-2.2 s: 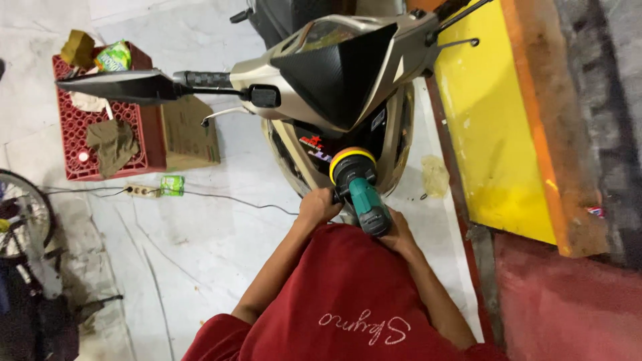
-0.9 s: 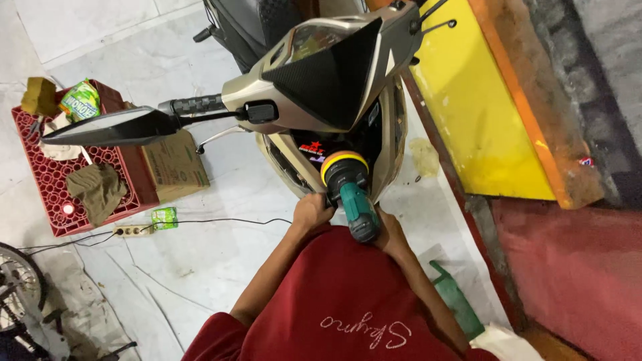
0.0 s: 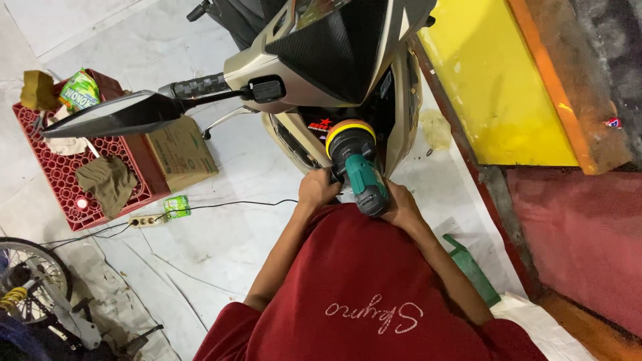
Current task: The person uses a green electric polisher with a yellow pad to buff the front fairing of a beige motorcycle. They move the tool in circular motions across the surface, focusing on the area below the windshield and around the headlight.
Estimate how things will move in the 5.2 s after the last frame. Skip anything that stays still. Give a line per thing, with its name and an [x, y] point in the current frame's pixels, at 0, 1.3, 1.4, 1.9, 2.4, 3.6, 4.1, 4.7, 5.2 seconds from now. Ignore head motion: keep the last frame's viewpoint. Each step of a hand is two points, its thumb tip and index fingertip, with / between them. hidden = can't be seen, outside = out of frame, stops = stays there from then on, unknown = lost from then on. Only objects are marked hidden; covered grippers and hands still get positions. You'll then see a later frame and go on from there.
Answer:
green electric polisher with yellow pad: [358, 166] [347, 160] [349, 162] [357, 165] [357, 168] [354, 177] [356, 180] stops
left hand: [339, 182]/[335, 176] [331, 176]/[326, 174] [333, 177]/[325, 176] [340, 179]/[334, 176] [340, 182]/[333, 176] [337, 194]/[331, 190] [341, 196]/[335, 192] stops
right hand: [369, 203]/[373, 184] [367, 203]/[369, 176] [367, 203]/[370, 179] [371, 205]/[377, 184] [371, 208]/[376, 184] [370, 212]/[371, 184] [372, 216]/[372, 188] [372, 216]/[374, 199] [375, 215]/[375, 196]

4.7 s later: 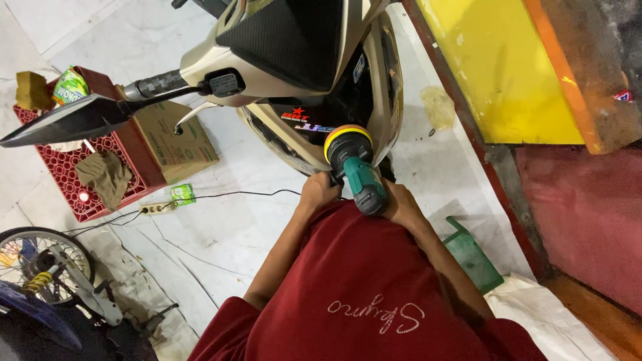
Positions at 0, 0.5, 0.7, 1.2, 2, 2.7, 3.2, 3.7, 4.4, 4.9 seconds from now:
green electric polisher with yellow pad: [355, 168] [358, 169] [357, 167] [360, 166] [365, 160] [368, 151] [369, 143] [367, 136] [367, 124] [367, 121]
left hand: [339, 183]/[335, 177] [341, 182]/[337, 177] [341, 182]/[337, 178] [344, 181]/[337, 178] [349, 179]/[338, 179] [354, 168]/[344, 166] [353, 164]/[340, 154] [353, 155]/[337, 148] [349, 147]/[335, 137] [349, 141]/[336, 132]
right hand: [370, 202]/[373, 185] [373, 201]/[375, 181] [375, 199]/[373, 177] [378, 200]/[376, 176] [382, 194]/[381, 179] [385, 190]/[385, 177] [385, 183]/[385, 167] [386, 169]/[384, 156] [386, 157]/[384, 150] [385, 154]/[383, 146]

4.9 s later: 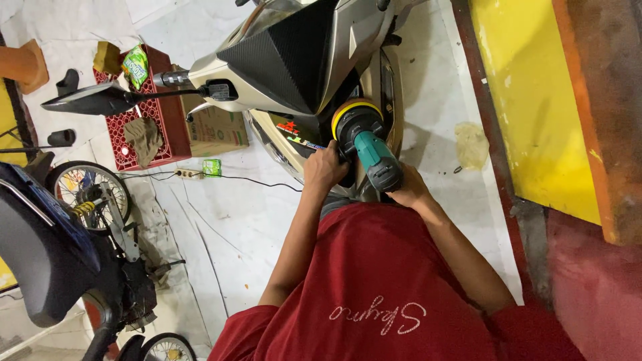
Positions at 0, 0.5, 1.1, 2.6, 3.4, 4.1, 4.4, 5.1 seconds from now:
green electric polisher with yellow pad: [367, 143] [368, 141] [369, 142] [363, 150] [357, 152] [351, 151] [347, 152] [334, 151]
left hand: [345, 161]/[335, 149] [347, 161]/[336, 148] [347, 163]/[337, 144] [344, 170]/[338, 151] [342, 167]/[338, 156] [336, 166]/[334, 158] [334, 167]/[330, 162] [324, 169]/[319, 164]
right hand: [379, 180]/[380, 171] [382, 177]/[382, 169] [384, 180]/[386, 173] [374, 190]/[379, 172] [370, 194]/[375, 175] [365, 191]/[368, 168] [361, 192]/[367, 170] [352, 193]/[359, 169]

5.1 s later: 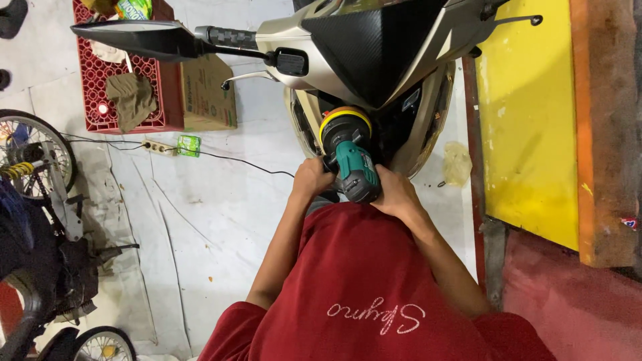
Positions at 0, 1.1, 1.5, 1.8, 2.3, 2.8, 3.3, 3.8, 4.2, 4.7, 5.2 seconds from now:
green electric polisher with yellow pad: [349, 153] [374, 157] [375, 156] [376, 156] [376, 156] [379, 156] [380, 159] [382, 160] [379, 159] [373, 157] [362, 156]
left hand: [333, 170]/[327, 164] [355, 167]/[350, 160] [355, 166]/[349, 160] [352, 170]/[350, 160] [353, 166]/[351, 156] [353, 169]/[353, 157] [354, 173]/[353, 161] [357, 174]/[351, 155] [357, 174]/[347, 154] [354, 170]/[346, 150] [345, 171]/[337, 153]
right hand: [364, 198]/[373, 176] [379, 199]/[387, 179] [379, 196]/[388, 180] [381, 196]/[388, 180] [380, 198]/[387, 178] [382, 195]/[388, 178] [385, 200]/[390, 184] [390, 198]/[394, 184] [387, 196]/[391, 175] [385, 197]/[392, 178] [375, 198]/[384, 177]

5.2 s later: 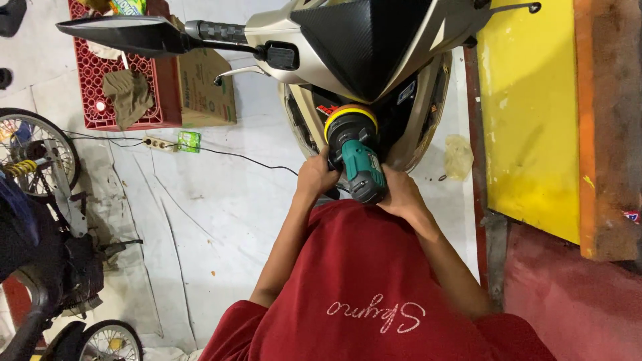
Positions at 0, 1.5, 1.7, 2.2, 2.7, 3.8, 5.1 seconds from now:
green electric polisher with yellow pad: [354, 152] [335, 147] [335, 147] [334, 144] [333, 141] [331, 137] [334, 136]
left hand: [338, 167]/[330, 149] [320, 167]/[315, 145] [319, 166]/[315, 145] [320, 163]/[317, 142] [317, 162]/[311, 137] [320, 158]/[316, 145] [322, 157]/[318, 146]
right hand: [367, 195]/[376, 173] [349, 190]/[361, 167] [348, 187]/[360, 168] [344, 187]/[357, 165] [344, 185]/[358, 163] [342, 178]/[354, 158] [347, 176]/[360, 161]

